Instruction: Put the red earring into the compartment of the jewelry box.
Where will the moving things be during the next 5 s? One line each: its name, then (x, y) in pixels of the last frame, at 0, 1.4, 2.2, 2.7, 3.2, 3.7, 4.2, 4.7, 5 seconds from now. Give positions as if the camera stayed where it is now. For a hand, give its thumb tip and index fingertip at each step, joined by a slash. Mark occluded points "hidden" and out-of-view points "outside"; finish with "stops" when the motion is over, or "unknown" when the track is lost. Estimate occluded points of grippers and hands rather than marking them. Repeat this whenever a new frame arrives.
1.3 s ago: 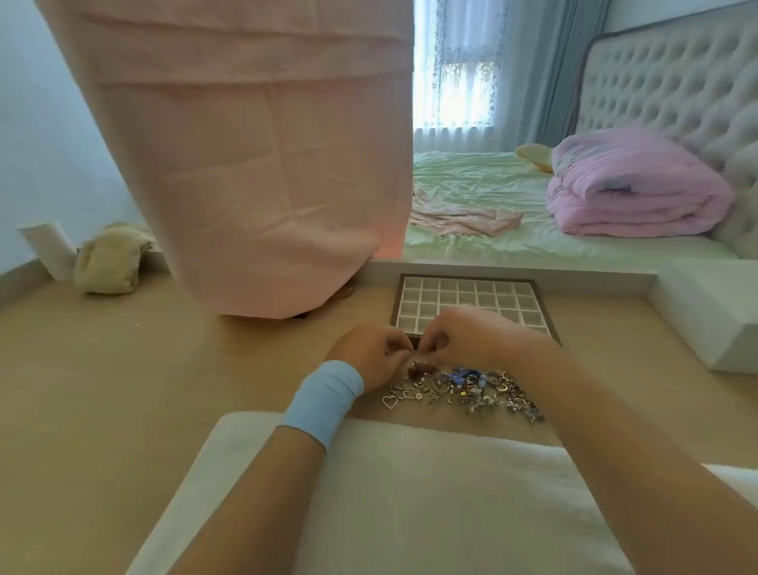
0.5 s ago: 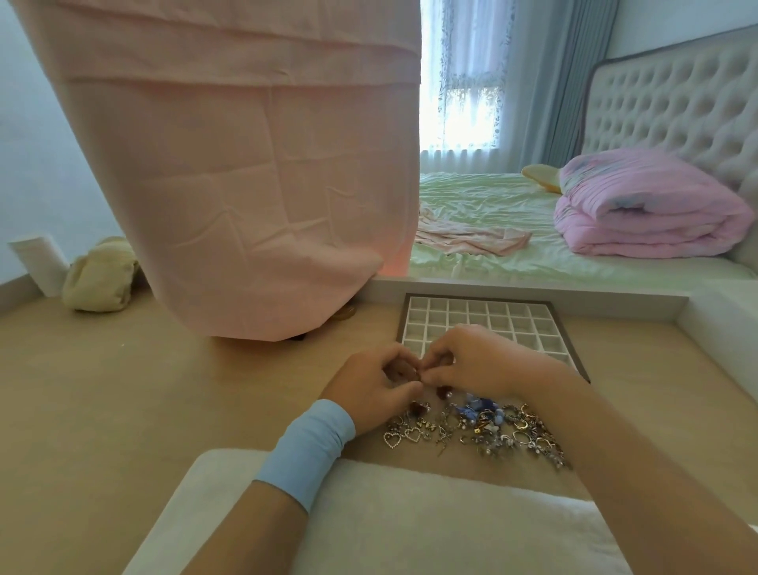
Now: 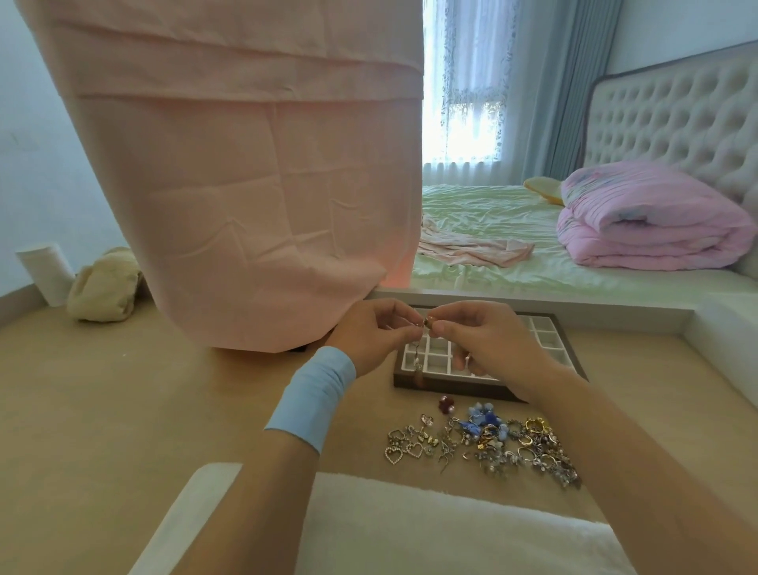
red flower drop earring: (428, 322) hidden (416, 347) (408, 345) (401, 343) (404, 359) (408, 358) (407, 363) (406, 366)
red flower drop earring: (419, 377) (392, 406) (396, 397) (394, 421) (394, 421) (394, 421) (394, 421) (384, 421) (394, 327)
left hand: (423, 333)/(421, 324) (413, 389)/(425, 373) (427, 379)/(429, 380) (423, 351)/(422, 339) (402, 348)/(404, 339) (402, 354)/(409, 352) (405, 352)/(414, 353) (379, 358)/(387, 359) (389, 318)/(398, 325)
right hand: (434, 326)/(428, 317) (428, 364)/(429, 373) (419, 344)/(417, 349) (426, 345)/(414, 335) (402, 341)/(400, 337) (403, 353)/(405, 357) (411, 348)/(410, 355) (383, 421)/(382, 417) (396, 333)/(390, 333)

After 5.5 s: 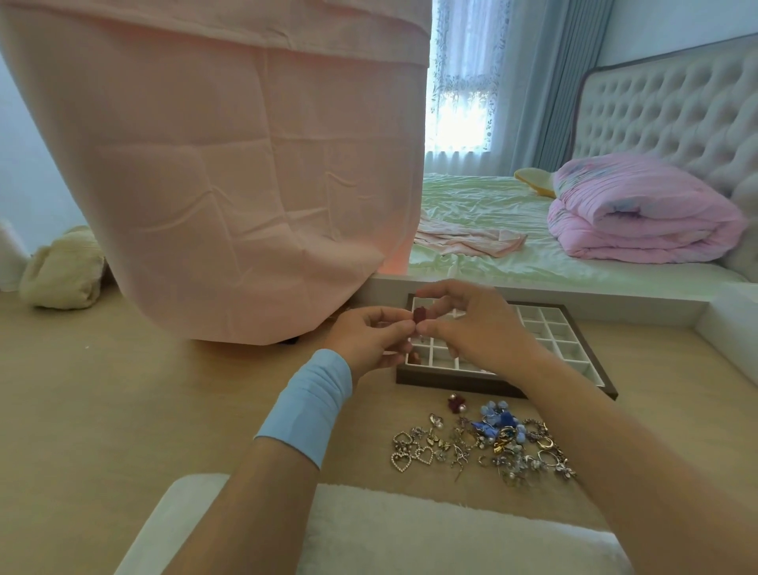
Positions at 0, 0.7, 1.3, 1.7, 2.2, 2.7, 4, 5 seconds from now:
red flower drop earring: (419, 315) (419, 354) (421, 357) (416, 365) (416, 365) hidden hidden hidden
dark red pearl earring: (456, 405) (456, 405) (456, 405) (456, 405) (456, 405) (446, 402) (439, 325) (431, 364)
left hand: (415, 326)/(416, 321) (412, 351)/(420, 350) (415, 354)/(423, 350) (411, 363)/(415, 361) (411, 364)/(410, 339) (436, 377)/(445, 373) (437, 314)/(439, 324) (428, 370)/(434, 366)
right hand: (416, 323)/(416, 297) (419, 337)/(416, 341) (425, 343)/(416, 346) (434, 356)/(419, 350) (451, 368)/(437, 370) (444, 407)/(434, 400) (444, 322)/(444, 328) (433, 364)/(432, 370)

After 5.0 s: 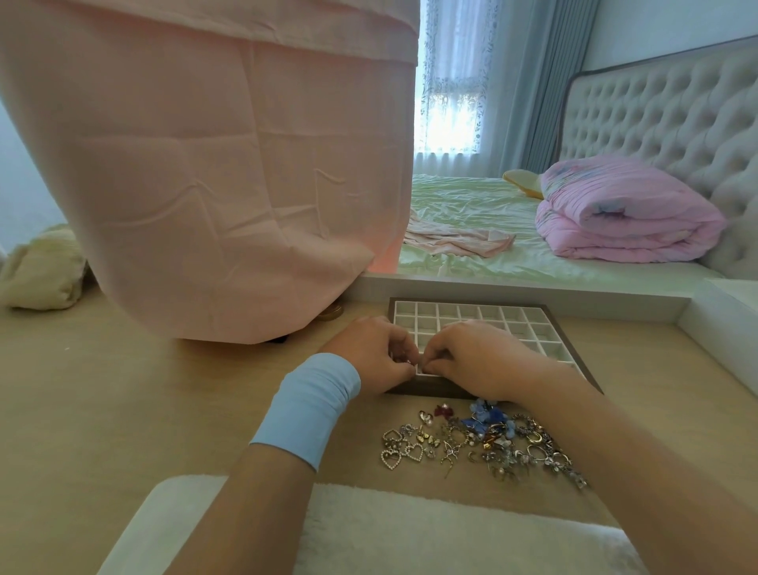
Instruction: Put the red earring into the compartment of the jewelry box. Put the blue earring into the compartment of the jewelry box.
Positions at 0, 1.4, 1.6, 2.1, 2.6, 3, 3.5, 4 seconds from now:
dark red pearl earring: (443, 410) (427, 336) (424, 335) (432, 358) (425, 365) (430, 368) stops
blue flower earring: (480, 415) (480, 415) (480, 415) (480, 415) (480, 415) (480, 415) (487, 420) (487, 384)
left hand: (417, 367)/(423, 363) (438, 353)/(437, 344) (433, 351)/(433, 343) (418, 363)/(422, 339) (423, 363)/(427, 361) (427, 362)/(436, 363) (484, 414)/(484, 411) (489, 402)/(486, 378)
right hand: (423, 362)/(421, 368) (429, 335)/(426, 332) (424, 332)/(424, 330) (425, 346)/(425, 347) (423, 354)/(423, 354) (445, 344)/(435, 352) (499, 422)/(486, 412) (496, 372)/(499, 378)

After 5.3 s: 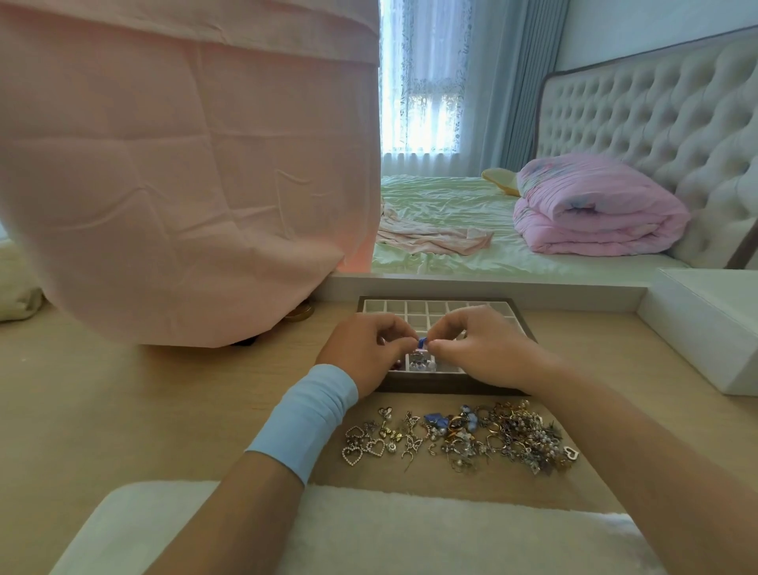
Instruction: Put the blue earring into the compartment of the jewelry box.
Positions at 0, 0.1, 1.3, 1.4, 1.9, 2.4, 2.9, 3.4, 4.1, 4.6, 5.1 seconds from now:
blue flower earring: (443, 421) (443, 421) (443, 421) (443, 421) (443, 421) (443, 421) (445, 406) (434, 339) (448, 344) (449, 358) (444, 339)
left hand: (415, 341)/(419, 344) (416, 338)/(419, 341) (414, 355)/(421, 354) (406, 347)/(415, 344) (415, 359)/(422, 345) (427, 375)/(432, 374) (441, 403)/(442, 405) (427, 325)/(429, 331) (445, 350)/(446, 336) (439, 348)/(445, 350) (447, 348)/(446, 330)
right hand: (425, 339)/(422, 342) (423, 336)/(420, 331) (426, 348)/(413, 354) (424, 350)/(411, 355) (446, 344)/(433, 350) (444, 427)/(434, 413) (446, 408)/(449, 409) (431, 340)/(432, 346) (452, 343)/(455, 346) (443, 350)/(451, 344) (447, 332)/(447, 339)

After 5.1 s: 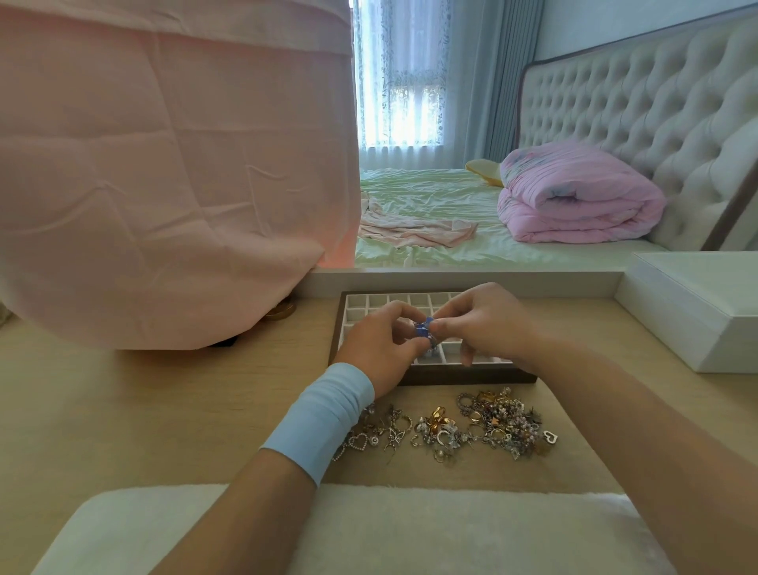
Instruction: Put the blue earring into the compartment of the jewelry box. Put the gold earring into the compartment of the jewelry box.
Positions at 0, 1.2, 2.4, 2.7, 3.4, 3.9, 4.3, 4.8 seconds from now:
blue flower earring: (424, 331) (428, 350) stops
gold earring: (437, 418) (437, 418) (441, 426) (442, 386) (461, 325) (461, 354) (457, 357) (457, 357)
left hand: (428, 340)/(426, 322) (424, 342)/(427, 337) (425, 386)/(421, 381) (433, 374)/(428, 356) (449, 313)/(446, 316) (451, 338)/(453, 339) (455, 345)/(458, 343) (450, 349)/(454, 352)
right hand: (428, 324)/(428, 331) (424, 341)/(436, 342) (433, 413)/(425, 405) (429, 369)/(432, 372) (460, 308)/(449, 315) (458, 346)/(456, 350) (455, 345)/(452, 349) (451, 344)/(458, 345)

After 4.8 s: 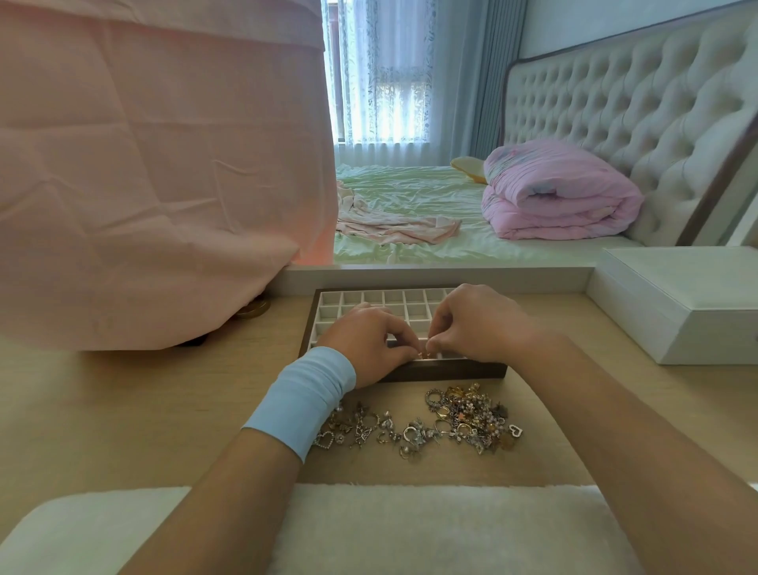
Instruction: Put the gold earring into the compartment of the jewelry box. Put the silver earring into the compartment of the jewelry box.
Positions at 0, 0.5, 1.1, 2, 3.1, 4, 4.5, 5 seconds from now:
silver hoop earring: (435, 398) (435, 398) (434, 400) (409, 355) (393, 357) hidden hidden hidden
silver hoop earring: hidden hidden hidden hidden hidden (413, 403) (402, 400) (403, 348)
left hand: (419, 345)/(423, 348) (419, 349)/(425, 344) (404, 372)/(401, 328) (356, 383)/(357, 340) (386, 348)/(393, 344) (390, 377)/(384, 374) (396, 403)/(399, 396) (401, 350)/(407, 351)
right hand: (422, 340)/(428, 341) (427, 332)/(424, 335) (427, 395)/(438, 387) (402, 344)/(408, 352) (395, 344)/(400, 350) (408, 399)/(410, 402) (410, 398)/(430, 410) (405, 337)/(405, 346)

